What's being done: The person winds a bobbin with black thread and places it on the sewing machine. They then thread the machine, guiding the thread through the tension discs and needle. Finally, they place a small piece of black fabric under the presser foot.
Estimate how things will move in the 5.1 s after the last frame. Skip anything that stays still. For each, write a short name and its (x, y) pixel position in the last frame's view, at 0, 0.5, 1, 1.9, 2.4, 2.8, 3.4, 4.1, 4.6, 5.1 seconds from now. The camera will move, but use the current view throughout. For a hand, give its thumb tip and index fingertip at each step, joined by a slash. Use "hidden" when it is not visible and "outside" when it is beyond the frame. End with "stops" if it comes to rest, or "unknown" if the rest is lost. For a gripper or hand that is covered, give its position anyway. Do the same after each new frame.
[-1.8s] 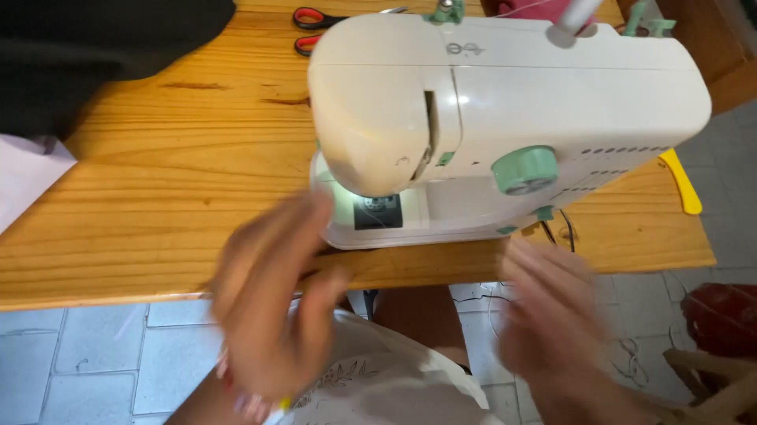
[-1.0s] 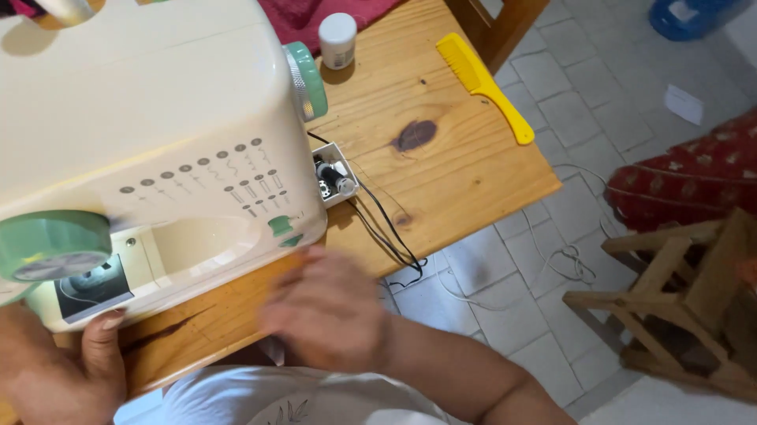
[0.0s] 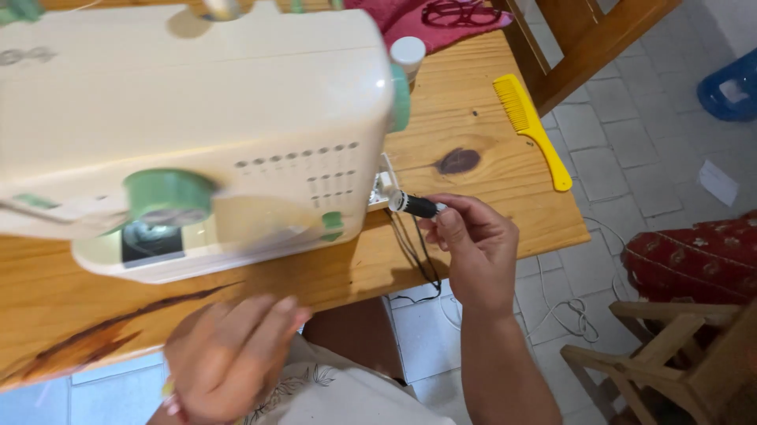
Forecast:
black thread spool: (418, 207) (232, 309) (18, 351) (68, 307) (210, 268) (105, 327) (245, 264) outside (235, 7) outside
white thread spool: (221, 7) (221, 7) (221, 7) (221, 7) (221, 7) (221, 7) (221, 7) outside outside outside
left hand: (302, 324)/(290, 299) (239, 322)/(255, 323) (27, 414)/outside outside (155, 333)/(42, 235) outside/(12, 406) (161, 388)/(155, 374) outside outside outside
right hand: (443, 210)/(432, 199) (286, 323)/(282, 317) (103, 350)/(81, 332) (120, 338)/(129, 296) (246, 289)/(259, 254) (196, 325)/(211, 285) (282, 302)/(243, 262) outside outside outside

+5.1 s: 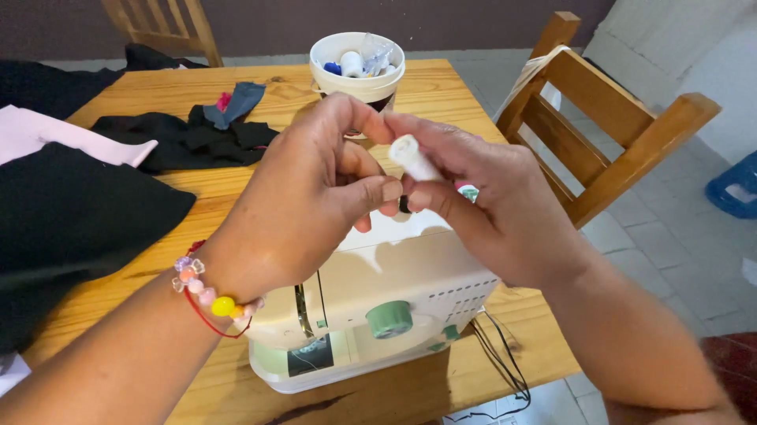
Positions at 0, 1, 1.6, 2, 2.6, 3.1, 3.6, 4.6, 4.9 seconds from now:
black thread spool: (405, 203) (405, 203) (405, 203) (405, 203) (406, 187) (408, 179) (418, 156) (420, 162) (422, 168)
white thread spool: (418, 164) (497, 147) hidden hidden hidden hidden hidden hidden hidden
strand of white thread: hidden hidden hidden (392, 197) (426, 166) hidden hidden hidden hidden
left hand: (395, 186)/(395, 156) (370, 209)/(401, 220) unknown
right hand: (412, 186)/(395, 125) (497, 162)/(480, 162) (455, 237)/(448, 230) (496, 191)/(495, 188) (404, 210)/(443, 206) (420, 180)/(421, 191) (412, 198)/(399, 182) (441, 208)/(451, 203) (441, 212)/(455, 210)

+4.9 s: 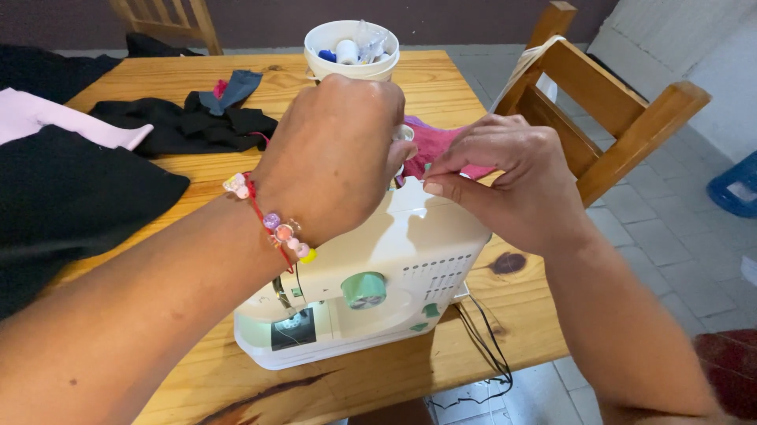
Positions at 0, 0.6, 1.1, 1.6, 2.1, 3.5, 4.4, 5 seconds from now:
black thread spool: (402, 142) (400, 154) (378, 167) stops
strand of white thread: hidden hidden hidden (402, 168) (410, 166) (420, 196) (422, 184) (405, 179)
left hand: (402, 147)/(371, 144) (400, 155)/(367, 157) (366, 169)/(403, 179) (356, 185)/(413, 158) (368, 180)/(439, 90) (381, 194)/(407, 201) (412, 188)/(389, 209) (405, 172)/(422, 175)
right hand: (419, 184)/(432, 181) (416, 185)/(428, 182) (425, 185)/(438, 185) (420, 159)/(414, 160) (422, 160)/(417, 152) (504, 165)/(506, 141) (423, 196)/(428, 182) (414, 189)/(410, 187)

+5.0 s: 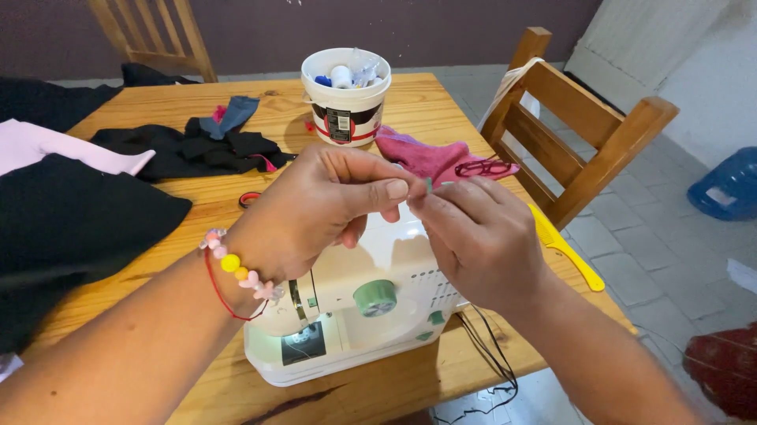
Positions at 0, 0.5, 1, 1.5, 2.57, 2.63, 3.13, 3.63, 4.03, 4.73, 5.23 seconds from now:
white and green sewing machine: (364, 283) (364, 283) (364, 283) (364, 283) (364, 283) (364, 283) (364, 283) (364, 283) (364, 283) (368, 248) (356, 249)
strand of white thread: (410, 194) (382, 206) (393, 208) (394, 200) (384, 197) (385, 198) (384, 197) (402, 191) (418, 195) hidden hidden
left hand: (411, 187)/(425, 190) (384, 226)/(405, 216) (383, 207)/(393, 223) (375, 206)/(371, 223) (384, 201)/(382, 212) (384, 200)/(381, 211) (385, 199)/(382, 211) (376, 206)/(372, 219) (377, 224)/(375, 214) (287, 367)/(236, 325) (296, 312)/(274, 312)
right hand: (419, 202)/(415, 201) (401, 215)/(406, 225) (399, 196)/(409, 212) (395, 196)/(401, 206) (401, 190)/(390, 201) (400, 191)/(392, 201) (396, 196)/(392, 203) (456, 166)/(449, 178) (486, 168)/(489, 155) (411, 328)/(459, 284) (401, 339)/(451, 283)

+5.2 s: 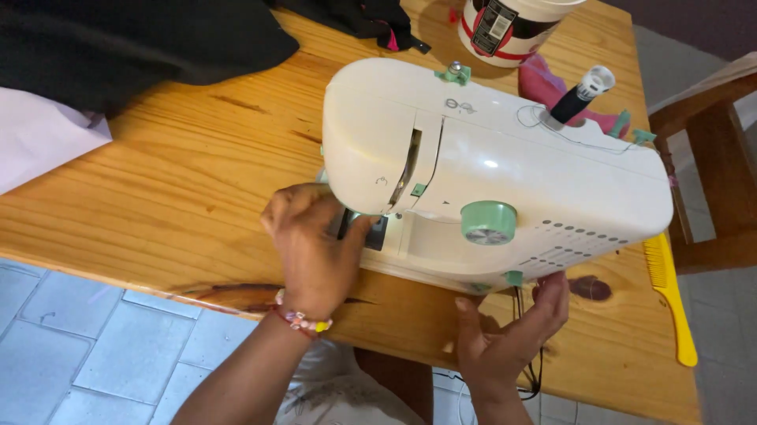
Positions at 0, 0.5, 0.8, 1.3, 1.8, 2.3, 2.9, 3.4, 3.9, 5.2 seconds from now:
left hand: (371, 216)/(351, 205) (361, 220)/(352, 243) (355, 239)/(360, 200) (389, 199)/(406, 193) (368, 221)/(380, 209) (390, 211)/(393, 190) (425, 181)/(429, 156) (353, 155)/(349, 171) (347, 395)/(337, 396) (318, 378)/(315, 396)
right hand: (465, 300)/(558, 276) (484, 321)/(542, 315) (395, 322)/(403, 313) (556, 320)/(565, 312) (659, 260)/(692, 194) (654, 229)/(660, 193) (620, 249)/(672, 237) (692, 339)/outside (396, 306)/(372, 260) (378, 234)/(387, 239)

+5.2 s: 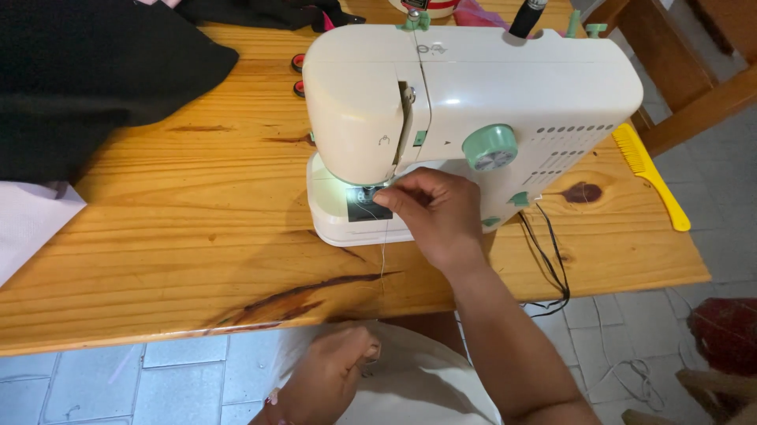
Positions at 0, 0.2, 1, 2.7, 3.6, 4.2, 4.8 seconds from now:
red and black scissors: (299, 73) (299, 73) (299, 73) (299, 73) (299, 73) (286, 56) (205, 128)
strand of white thread: (383, 266) (376, 264) (335, 284) hidden hidden hidden hidden
left hand: (367, 344)/(369, 361) (355, 348)/(363, 361) (310, 355)/(316, 375) (360, 358)/(365, 359) (323, 273)/(325, 279) (342, 279)/(342, 289) (334, 281)/(338, 290)
right hand: (377, 195)/(386, 197) (369, 191)/(389, 199) (341, 196)/(396, 143) (495, 287)/(466, 265) (286, 325)/(273, 318) (231, 72)/(282, 60) (219, 105)/(233, 79)

